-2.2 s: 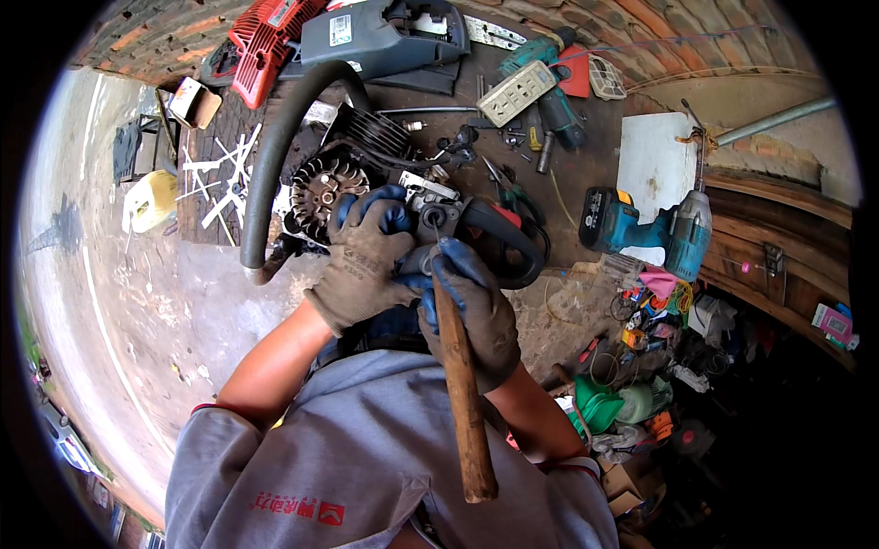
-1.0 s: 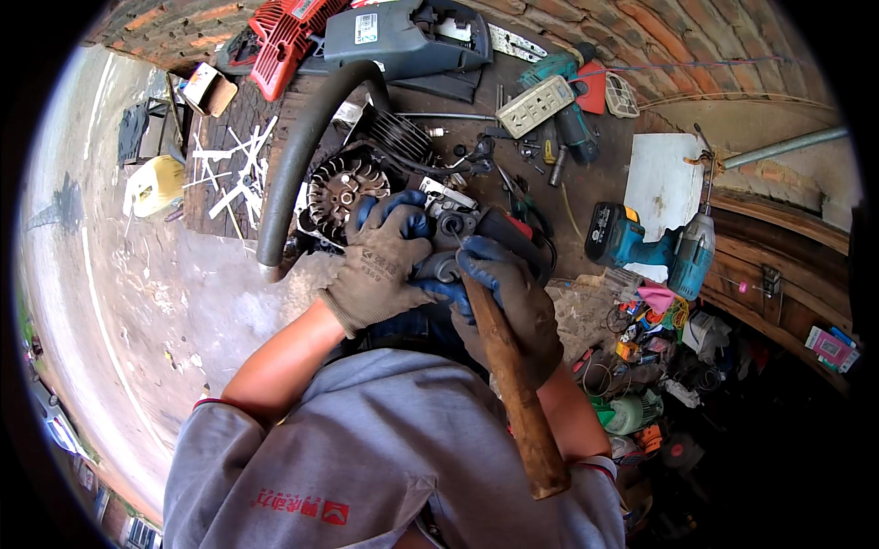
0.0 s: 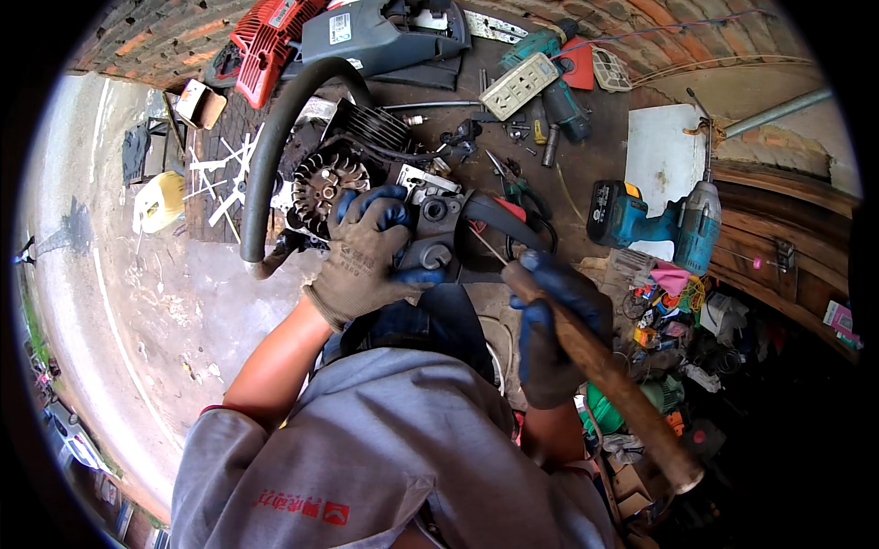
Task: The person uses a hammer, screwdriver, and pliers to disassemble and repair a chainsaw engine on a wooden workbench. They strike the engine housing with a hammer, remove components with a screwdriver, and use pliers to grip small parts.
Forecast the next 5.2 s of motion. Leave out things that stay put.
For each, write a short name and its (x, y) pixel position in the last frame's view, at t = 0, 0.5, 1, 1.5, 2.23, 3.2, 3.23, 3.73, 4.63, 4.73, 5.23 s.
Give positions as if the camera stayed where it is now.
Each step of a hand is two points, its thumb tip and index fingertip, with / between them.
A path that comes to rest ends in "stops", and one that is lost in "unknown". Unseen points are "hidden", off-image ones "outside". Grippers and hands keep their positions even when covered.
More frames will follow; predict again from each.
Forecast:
wooden-handled hammer: (591, 360) (575, 200) stops
left hand: (423, 286)/(406, 238) (268, 182)/(243, 117) (294, 134)/(302, 116) (297, 166)/(302, 138) (299, 170)/(302, 136) (409, 279)/(441, 153) (410, 279)/(441, 154) (405, 283)/(442, 164) (424, 283)/(433, 166) (426, 282)/(433, 165) (439, 284)/(430, 160)
right hand: (525, 293)/(542, 266) (564, 233)/(586, 232) (479, 279)/(511, 204) (480, 276)/(512, 203) (482, 273)/(515, 203) (463, 278)/(498, 193) (464, 278)/(498, 193) (465, 279)/(501, 193) (482, 257)/(509, 186) (517, 198)/(535, 162) (466, 158)/(460, 155)

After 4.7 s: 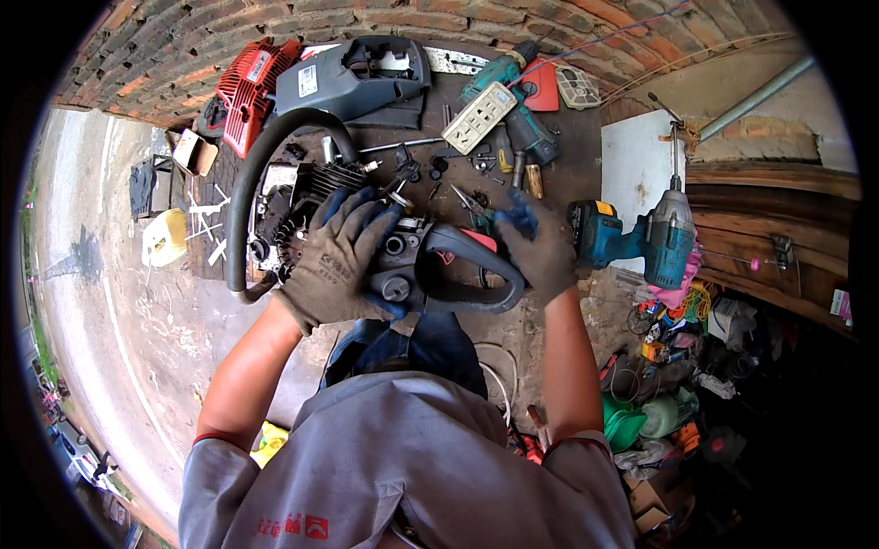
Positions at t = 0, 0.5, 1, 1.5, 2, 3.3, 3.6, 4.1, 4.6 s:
yellow and black screwdriver: (503, 148) (503, 148) (503, 148) (503, 148) (503, 148) (558, 224) (504, 363) (413, 377) (349, 373)
left hand: (395, 314)/(392, 206) (405, 316)/(390, 202) (409, 303)/(397, 202) (404, 285)/(421, 251) (350, 328)/(361, 294) (369, 292)/(365, 252) (383, 284)/(389, 249) (387, 296)/(395, 259) (386, 282)/(401, 247)
right hand: (483, 229)/(502, 191) (439, 192)/(435, 190) (463, 223)/(445, 199) (437, 277)/(431, 226) (535, 265)/(546, 242) (564, 262)/(583, 248) (570, 389)/(601, 350) (510, 400)/(507, 381) (458, 393)/(434, 362)

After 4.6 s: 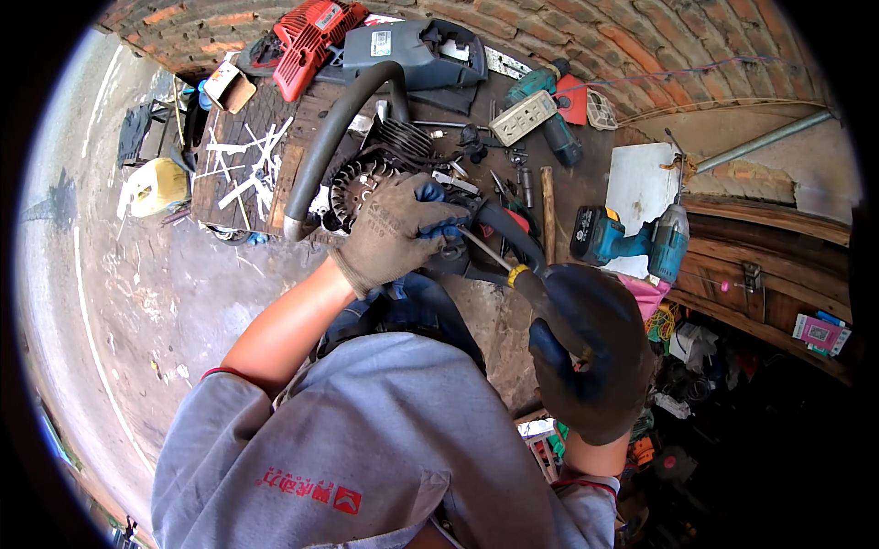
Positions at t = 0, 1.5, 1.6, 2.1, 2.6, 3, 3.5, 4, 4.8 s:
yellow and black screwdriver: (521, 277) (500, 209) (499, 206) (482, 194) (466, 186) (475, 187) (471, 189) (471, 191) (465, 218)
left hand: (436, 244)/(460, 212) (448, 230)/(445, 163) (450, 230)/(445, 163) (457, 227)/(450, 166) (461, 226)/(452, 166) (450, 221)/(447, 165) (455, 229)/(449, 169) (453, 222)/(449, 173) (458, 222)/(465, 198)
right hand: (544, 330)/(553, 288) (497, 280)/(495, 245) (497, 285)/(496, 243) (500, 289)/(501, 225) (508, 265)/(506, 212) (507, 266)/(509, 214) (507, 266)/(505, 217) (502, 252)/(501, 197) (498, 265)/(501, 208)

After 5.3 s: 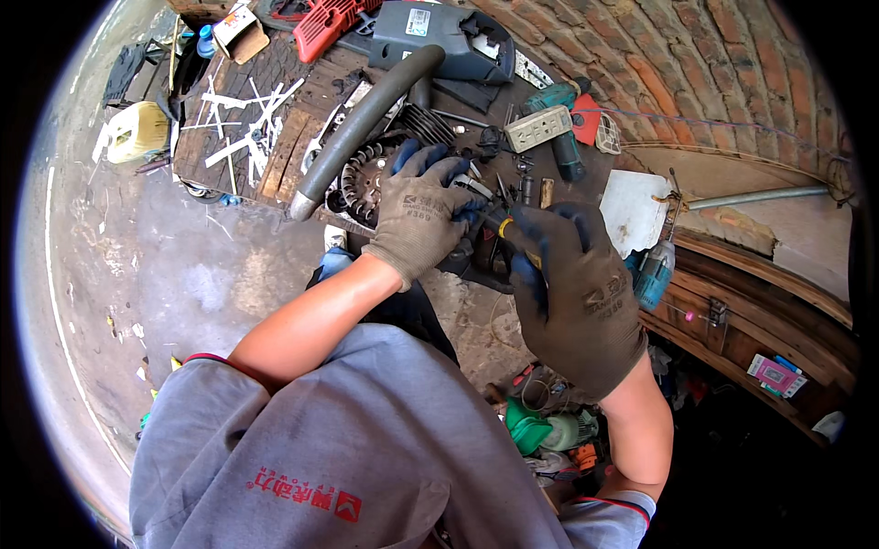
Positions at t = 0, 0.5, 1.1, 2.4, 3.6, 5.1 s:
left hand: (460, 219)/(474, 198) (464, 216)/(474, 192) (464, 220)/(478, 197) (429, 210)/(465, 177) (458, 209)/(483, 193) (349, 237)/(364, 214)
right hand: (507, 261)/(534, 200) (522, 277)/(529, 226) (529, 277)/(540, 233) (528, 272)/(535, 233) (524, 275)/(530, 232) (537, 257)/(540, 210)

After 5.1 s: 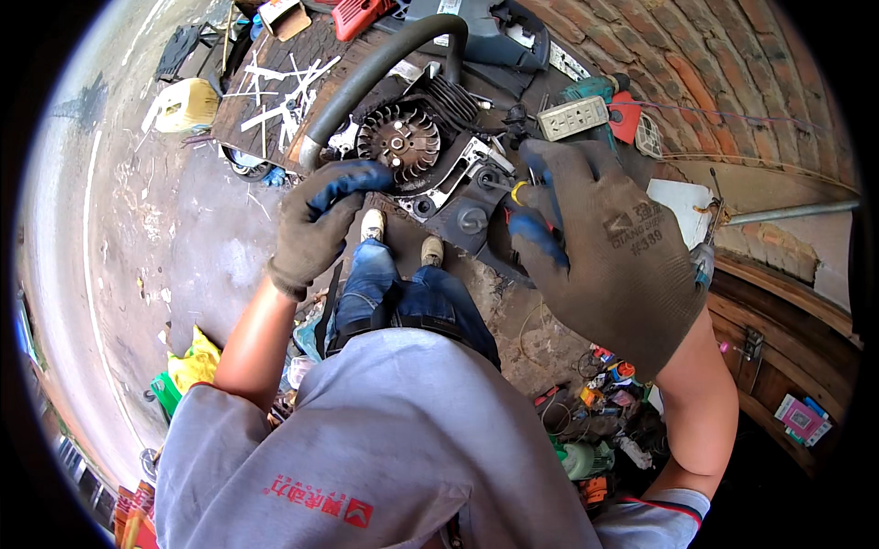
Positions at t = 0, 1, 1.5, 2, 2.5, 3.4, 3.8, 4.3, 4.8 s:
yellow and black screwdriver: (522, 194) (558, 209) (598, 218) (546, 201) (534, 192) (514, 196) (533, 206) (531, 197) (521, 194)
left hand: (360, 199)/(378, 177) (387, 268)/(400, 245) (417, 271)/(421, 235) (466, 254)/(452, 187) (462, 262)/(453, 185) (459, 263)/(459, 193) (462, 265)/(460, 193) (492, 211)/(494, 182) (491, 206)/(493, 181)
right hand: (546, 221)/(549, 164) (595, 264)/(591, 201) (630, 240)/(671, 197) (559, 249)/(588, 188) (552, 246)/(586, 177) (531, 250)/(539, 185) (557, 246)/(570, 181) (549, 239)/(566, 179) (544, 235)/(548, 179)

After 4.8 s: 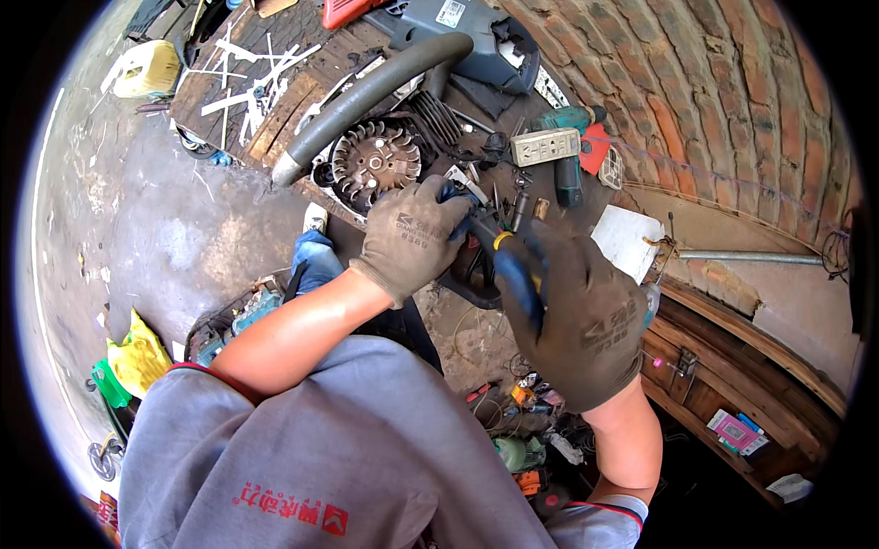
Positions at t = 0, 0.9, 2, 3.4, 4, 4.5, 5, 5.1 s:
chainsaw engine body with handles: (427, 180) (428, 185) (417, 184) (378, 169) (378, 169) (389, 186) (387, 196) (386, 200)
yellow and black screwdriver: (504, 242) (509, 240) (522, 254) (539, 227) (546, 232) stops
green-handled needle-nose pliers: hidden hidden hidden hidden hidden (495, 225) (587, 298) (566, 303)
left hand: (458, 231)/(464, 207) (429, 270)/(428, 219) (443, 234)/(457, 202) (503, 169)/(495, 157) (407, 193)/(428, 154) (420, 254)/(407, 224) (420, 257)/(403, 235) (419, 259)/(401, 237)
right hand: (520, 284)/(533, 232) (519, 276)/(535, 218) (546, 277)/(572, 258) (497, 236)/(507, 232) (499, 241)/(505, 245) (499, 251)/(506, 251) (568, 303)/(555, 280) (562, 311)/(537, 291)

